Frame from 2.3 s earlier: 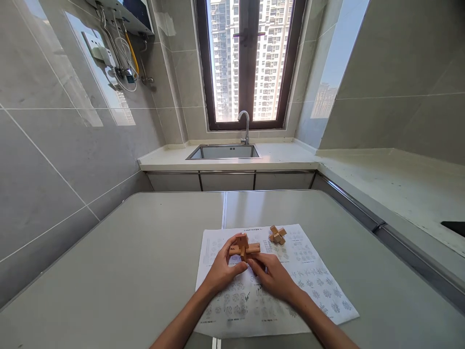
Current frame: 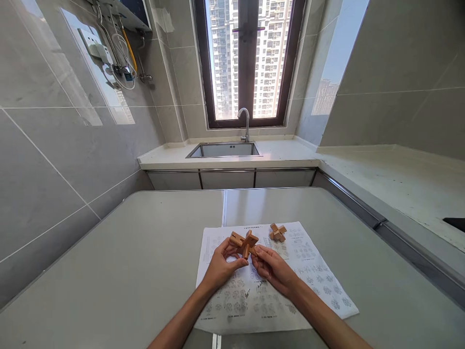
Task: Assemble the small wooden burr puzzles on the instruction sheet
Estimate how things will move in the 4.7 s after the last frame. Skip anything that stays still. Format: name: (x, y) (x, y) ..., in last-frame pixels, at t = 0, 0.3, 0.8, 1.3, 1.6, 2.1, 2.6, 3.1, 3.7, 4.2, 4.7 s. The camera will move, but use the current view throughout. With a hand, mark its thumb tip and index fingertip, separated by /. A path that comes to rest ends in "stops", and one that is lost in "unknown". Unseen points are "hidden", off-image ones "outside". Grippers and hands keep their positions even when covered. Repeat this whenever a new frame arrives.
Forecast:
flat wooden cross puzzle / slotted slat: (245, 244) (245, 243) (246, 243) (242, 241) (242, 247) (245, 249) (245, 250) (243, 246) (243, 247) (231, 234) (230, 243)
left hand: (250, 262)/(245, 244) (250, 260)/(244, 245) (249, 258)/(245, 247) (243, 247)/(237, 245) (248, 253)/(243, 248) (250, 262)/(247, 247) (249, 263)/(244, 254) (246, 257)/(243, 255) (243, 254)/(244, 253) (226, 233)/(226, 233) (229, 235)/(230, 241)
right hand: (255, 247)/(255, 258) (255, 247)/(256, 259) (255, 247)/(255, 258) (252, 246)/(254, 256) (253, 246)/(251, 252) (253, 248)/(249, 249) (252, 250)/(249, 254) (249, 254)/(246, 258) (253, 248)/(251, 254) (246, 260)/(246, 265) (250, 257)/(247, 249)

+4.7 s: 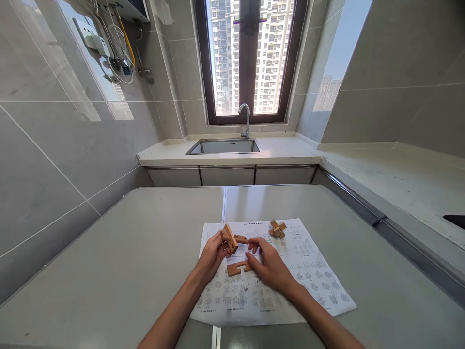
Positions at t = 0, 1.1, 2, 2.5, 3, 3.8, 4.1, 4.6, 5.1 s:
flat wooden cross puzzle / slotted slat: (230, 238) (233, 247) (229, 244) (219, 238) (240, 248) (238, 237) (242, 238) (226, 233) (213, 229)
flat notched wooden slat: (239, 267) (239, 267) (239, 267) (239, 267) (239, 267) (241, 246) (243, 248) hidden hidden
flat notched wooden slat: (242, 239) (245, 251) (244, 250) (246, 242) (255, 249) (250, 261) (247, 261) (246, 249) (226, 236)
left hand: (228, 231)/(230, 237) (234, 240)/(236, 243) (230, 233)/(239, 241) (221, 227)/(230, 232) (244, 250)/(245, 248) (236, 244)/(238, 234) (253, 273)/(249, 240) (244, 254)/(245, 234) (221, 240)/(223, 226)
right hand: (249, 253)/(247, 245) (252, 244)/(249, 251) (251, 245)/(249, 251) (255, 238)/(252, 245) (265, 234)/(260, 243) (255, 239)/(255, 252) (254, 244)/(252, 249) (254, 245)/(252, 241) (256, 248)/(252, 246)

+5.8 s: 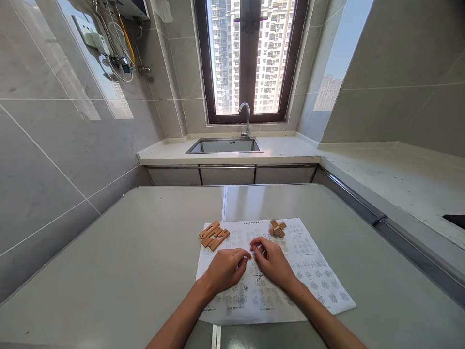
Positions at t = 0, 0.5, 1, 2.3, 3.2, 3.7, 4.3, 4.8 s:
chunky wooden burr puzzle: (278, 228) (277, 228) (268, 227) (243, 248) (244, 248) stops
left hand: (245, 261)/(253, 261) (244, 261)/(252, 262) (244, 259)/(251, 260) (251, 264)/(245, 234) (252, 265)/(246, 237) (252, 273)/(250, 238) (258, 269)/(248, 238) (258, 264)/(252, 236)
right hand: (254, 247)/(251, 247) (265, 236)/(275, 228) (264, 235)/(266, 232) (247, 260)/(238, 259) (245, 259)/(244, 262) (246, 264)/(250, 274) (250, 257)/(249, 254) (253, 256)/(248, 254)

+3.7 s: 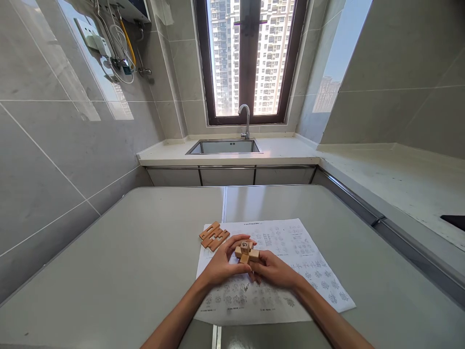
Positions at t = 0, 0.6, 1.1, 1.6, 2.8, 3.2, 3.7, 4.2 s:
chunky wooden burr puzzle: (246, 252) (249, 251) (247, 251) (246, 250) (243, 247) stops
left hand: (252, 273)/(250, 238) (258, 269)/(248, 238) (258, 264)/(252, 237) (256, 259)/(253, 244) (251, 255)/(251, 242) (251, 255)/(250, 240) (250, 252)/(246, 234) (251, 257)/(248, 237)
right hand: (246, 264)/(250, 275) (250, 258)/(249, 254) (253, 256)/(248, 255) (254, 257)/(253, 251) (251, 250)/(248, 245) (252, 249)/(249, 246) (252, 247)/(248, 239) (253, 246)/(249, 242)

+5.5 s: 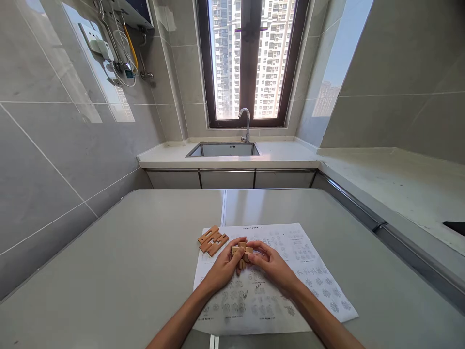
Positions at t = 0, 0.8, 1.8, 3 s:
chunky wooden burr puzzle: (241, 253) (233, 244) (244, 256) (240, 256)
small notched wooden block: hidden (246, 258) hidden (252, 251)
left hand: (244, 247)/(248, 239) (237, 240)/(238, 237) (249, 269)/(249, 243) (244, 271)/(238, 249)
right hand: (251, 254)/(245, 247) (247, 268)/(245, 253) (256, 244)/(259, 260) (256, 259)/(263, 268)

